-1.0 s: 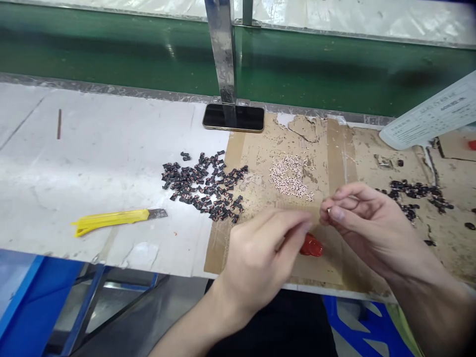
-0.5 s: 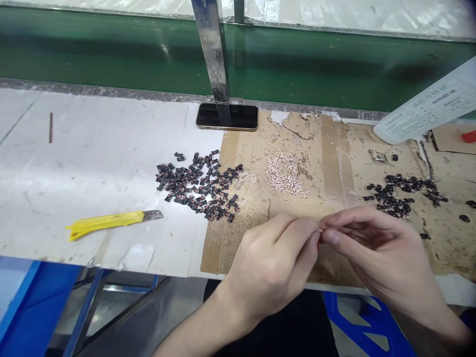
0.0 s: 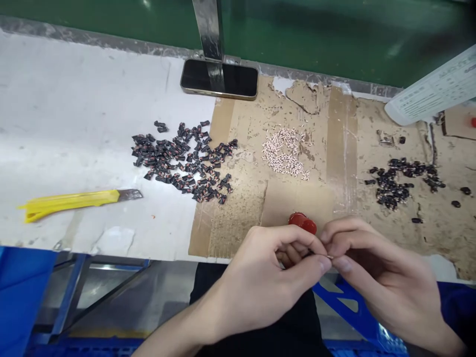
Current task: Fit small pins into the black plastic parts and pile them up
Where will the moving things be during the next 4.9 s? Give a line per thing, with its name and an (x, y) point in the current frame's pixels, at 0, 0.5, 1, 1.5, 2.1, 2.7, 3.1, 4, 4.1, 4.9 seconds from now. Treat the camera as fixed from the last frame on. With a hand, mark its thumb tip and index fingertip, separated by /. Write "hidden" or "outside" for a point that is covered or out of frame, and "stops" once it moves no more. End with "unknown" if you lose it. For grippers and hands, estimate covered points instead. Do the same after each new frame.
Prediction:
small black plastic part: hidden (272, 224) (305, 240) (320, 249) (332, 252) (360, 185) hidden hidden hidden (362, 185)
small metal pin: (330, 258) (315, 236) (337, 246) (327, 252) (335, 254) hidden hidden hidden hidden hidden
small metal pin: hidden hidden hidden hidden hidden hidden hidden (339, 191) (338, 201) (335, 260)
left hand: (326, 259)/(326, 268) (279, 230)/(282, 227) (303, 243)/(308, 239) (318, 248)/(315, 243) (358, 264)/(304, 250) (240, 184)/(243, 176) (227, 179)/(235, 180) (322, 200)/(334, 193) (331, 208)/(341, 206) (355, 275)/(337, 269)
right hand: (325, 259)/(329, 260) (315, 242)/(314, 235) (334, 244)/(334, 252) (326, 252)/(327, 257) (329, 256)/(333, 258) (369, 192)/(362, 190) (310, 168)/(302, 159) (338, 186)/(337, 176) (338, 197)/(342, 187) (332, 256)/(335, 263)

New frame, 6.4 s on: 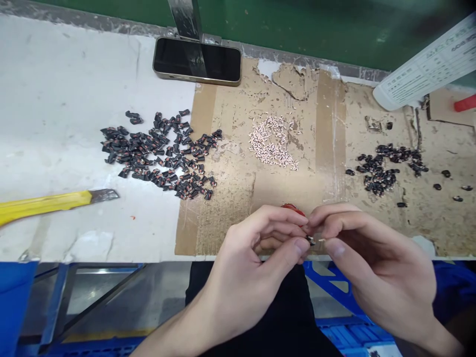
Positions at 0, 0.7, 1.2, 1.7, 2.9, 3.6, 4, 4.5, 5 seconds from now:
small black plastic part: (310, 240) (318, 240) (327, 233) hidden hidden hidden hidden hidden hidden
small metal pin: hidden hidden hidden hidden (303, 154) (318, 195) (328, 208) (340, 223) (309, 226)
left hand: (309, 243)/(315, 229) (305, 246)/(318, 263) (329, 242)/(316, 231) (210, 143)/(217, 134) (276, 174)/(282, 171) (306, 200)/(316, 201) (305, 207)/(321, 207) (307, 220)/(315, 220) (270, 213)/(270, 212)

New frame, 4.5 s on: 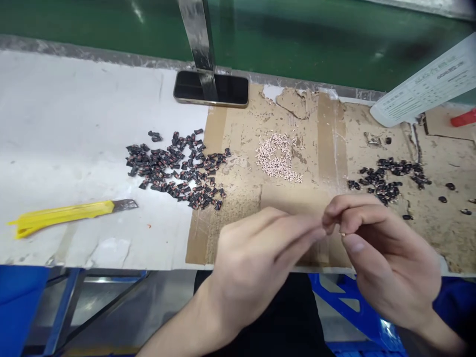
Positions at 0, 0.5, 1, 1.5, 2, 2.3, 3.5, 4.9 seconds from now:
small black plastic part: hidden hidden (278, 221) (335, 247) (338, 251) (337, 254) (354, 192) hidden
small metal pin: (343, 235) (314, 238) (311, 238) (357, 252) (347, 253) (344, 254) hidden hidden
left hand: (311, 232)/(319, 232) (277, 225)/(277, 224) (272, 226)/(277, 224) (333, 242)/(334, 242) (338, 245)/(337, 246) (341, 247)/(339, 249) (231, 209)/(235, 196) (278, 211)/(317, 213)
right hand: (339, 232)/(343, 240) (314, 237)/(313, 239) (312, 238)/(310, 239) (352, 246)/(354, 254) (347, 251)/(350, 258) (343, 253)/(348, 261) (353, 205)/(365, 191) (334, 196)/(329, 194)

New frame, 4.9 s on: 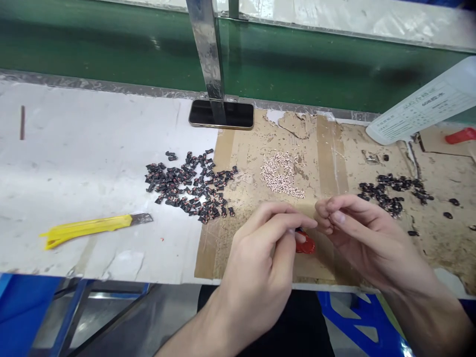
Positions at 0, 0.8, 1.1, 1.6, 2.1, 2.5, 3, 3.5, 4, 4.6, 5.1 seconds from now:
small black plastic part: hidden hidden hidden (272, 248) (288, 254) (303, 260) (314, 268) (311, 270) (314, 257) (341, 216) (354, 196)
small metal pin: (328, 211) hidden hidden (322, 257) (313, 252) (333, 269) (323, 273) (316, 274) (317, 259) hidden hidden
left hand: (283, 226)/(318, 229) (318, 243)/(327, 242) (318, 248)/(328, 245) (277, 249)/(278, 240) (263, 245)/(275, 233) (296, 259)/(311, 261) (315, 265)/(323, 267) (310, 265)/(319, 271) (320, 258)/(316, 255) (351, 268)/(318, 250) (223, 222)/(236, 214)
right hand: (333, 213)/(328, 211) (322, 245)/(330, 229) (324, 242)/(330, 251) (323, 258)/(326, 262) (316, 254)/(317, 256) (328, 266)/(335, 277) (319, 272)/(326, 281) (315, 277)/(320, 280) (316, 261)/(319, 266) (331, 269)/(329, 263) (361, 198)/(352, 194)

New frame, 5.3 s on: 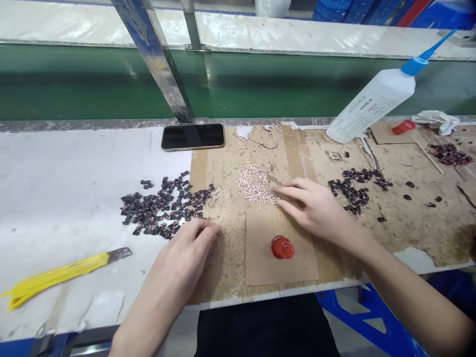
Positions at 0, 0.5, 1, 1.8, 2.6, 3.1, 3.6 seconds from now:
small black plastic part: hidden (220, 233) (221, 234) hidden (259, 254) (259, 255) (284, 269)
small metal pin: hidden hidden (268, 188) hidden (294, 256) (295, 259) (295, 270)
left hand: (205, 237)/(217, 234) (215, 239)/(223, 233) (221, 238)/(225, 233) (290, 243)/(294, 258) (260, 257)/(257, 258) (258, 258)/(262, 254) (285, 264)/(280, 258)
right hand: (282, 200)/(275, 196) (271, 195)/(263, 197) (273, 190)/(270, 190) (291, 247)/(290, 250) (299, 256)/(297, 257) (299, 257)/(298, 263) (295, 270)/(293, 276)

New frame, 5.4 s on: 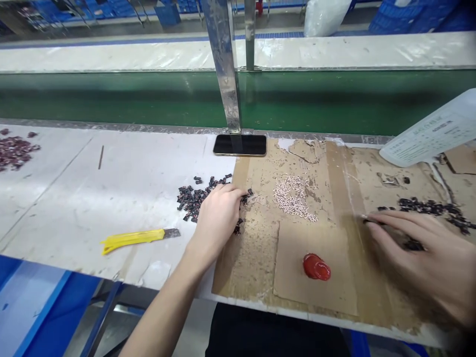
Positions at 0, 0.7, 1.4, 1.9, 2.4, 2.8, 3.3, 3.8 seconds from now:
small black plastic part: hidden (251, 227) (303, 225) hidden hidden hidden hidden (293, 276)
small metal pin: hidden hidden (322, 213) (324, 234) (329, 254) (336, 292) (332, 281) (337, 283)
left hand: (236, 196)/(249, 197) (252, 228)/(255, 224) (302, 229)/(310, 224) (318, 242)/(327, 239) (317, 254)/(328, 260) (324, 289)/(334, 295) (279, 278)/(290, 271) (288, 281)/(295, 274)
right hand: (371, 230)/(363, 216) (301, 205)/(293, 209) (321, 213)/(330, 210) (324, 236)/(334, 230) (325, 260)/(329, 256) (337, 297)/(335, 298) (340, 286)/(334, 282) (343, 285)/(338, 286)

